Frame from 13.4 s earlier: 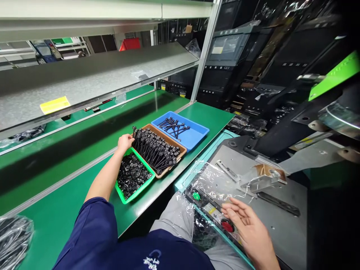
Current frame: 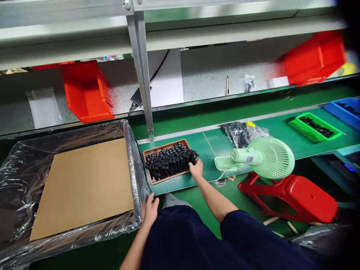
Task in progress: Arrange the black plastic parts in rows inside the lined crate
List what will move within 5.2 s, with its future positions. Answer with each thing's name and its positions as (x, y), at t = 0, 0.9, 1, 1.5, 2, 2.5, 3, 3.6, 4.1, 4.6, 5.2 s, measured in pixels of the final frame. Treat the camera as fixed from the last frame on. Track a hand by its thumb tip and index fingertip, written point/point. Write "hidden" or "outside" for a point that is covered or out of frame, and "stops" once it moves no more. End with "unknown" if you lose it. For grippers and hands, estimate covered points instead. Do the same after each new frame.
bunch of black plastic stems: (192, 157) (191, 155) (191, 156) (186, 154) (185, 154) (185, 154) (194, 151) (66, 244) (24, 235) (19, 195) (2, 185)
black plastic stem with knob: hidden hidden hidden hidden hidden hidden hidden hidden hidden (32, 190) (52, 164)
left hand: (159, 198)/(154, 193) (159, 209)/(158, 203) (158, 209)/(157, 203) (156, 211)/(155, 206) (156, 214)/(153, 208) (153, 213)/(152, 208) (147, 258)/(149, 233) (81, 253)/(86, 229) (34, 233)/(46, 217) (29, 192)/(36, 186) (6, 185)/(18, 178)
right hand: (190, 163)/(194, 158) (183, 161)/(183, 154) (184, 163)/(189, 155) (178, 163)/(192, 154) (178, 161)/(191, 154) (181, 160)/(188, 156) (183, 156)/(186, 154) (69, 267)/(62, 261) (42, 237)/(41, 231) (24, 195)/(37, 190) (48, 162)/(54, 163)

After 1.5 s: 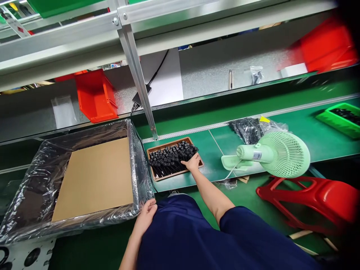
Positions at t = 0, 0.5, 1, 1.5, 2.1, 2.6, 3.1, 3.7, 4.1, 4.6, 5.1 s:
bunch of black plastic stems: (190, 152) (188, 153) (188, 152) (193, 147) (75, 219) (47, 210) (45, 180) (34, 173) (43, 175) (44, 174) (34, 171)
black plastic stem with knob: hidden hidden hidden hidden hidden hidden (54, 177) (69, 158) hidden hidden hidden
left hand: (156, 205)/(156, 200) (156, 207)/(155, 202) (154, 207)/(154, 202) (142, 241)/(146, 221) (86, 226)/(91, 209) (53, 208)/(63, 198) (52, 178)/(57, 175) (36, 173)/(45, 168) (44, 181)/(49, 174) (43, 181)/(51, 174) (39, 173)/(46, 169)
right hand: (182, 161)/(197, 152) (182, 159)/(195, 152) (184, 158)/(192, 154) (182, 152)/(186, 150) (77, 237)/(72, 232) (59, 212)/(58, 208) (48, 180)/(57, 177) (66, 156)/(71, 157) unknown

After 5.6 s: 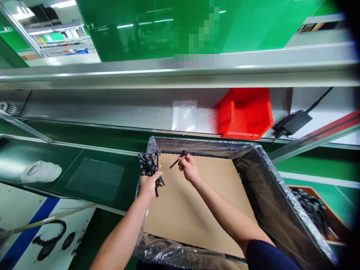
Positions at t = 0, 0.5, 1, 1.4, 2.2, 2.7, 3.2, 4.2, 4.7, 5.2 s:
black plastic stem with knob: (179, 159) (158, 157) stops
black plastic stem with knob: hidden hidden hidden hidden hidden hidden hidden (175, 160) (164, 161) hidden
right hand: (178, 158)/(180, 160) (158, 163)/(157, 162) (157, 163)/(155, 160) (162, 171)/(157, 167) (161, 163)/(165, 164) (159, 161)/(160, 161) (157, 160)/(159, 159) (173, 162)/(174, 163) (163, 165)/(163, 166) unknown

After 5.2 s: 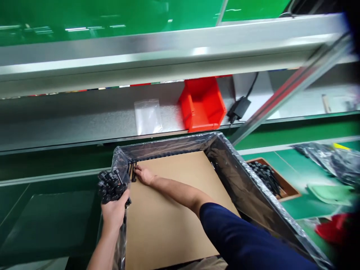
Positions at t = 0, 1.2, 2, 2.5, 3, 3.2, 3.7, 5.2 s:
bunch of black plastic stems: (113, 187) (120, 186) (122, 186) (120, 188) (118, 188) (119, 188) (119, 189) (125, 188)
black plastic stem with knob: hidden hidden (134, 188) (150, 166) (141, 173) (141, 172) (137, 172) (137, 172)
black plastic stem with knob: hidden hidden hidden hidden hidden hidden (131, 188) (140, 173)
left hand: (128, 188)/(121, 183) (133, 192)/(130, 187) (136, 191)/(134, 183) (132, 190)/(130, 187) (132, 190)/(129, 184) (132, 190)/(130, 185) (134, 190)/(132, 183) (138, 192)/(136, 187)

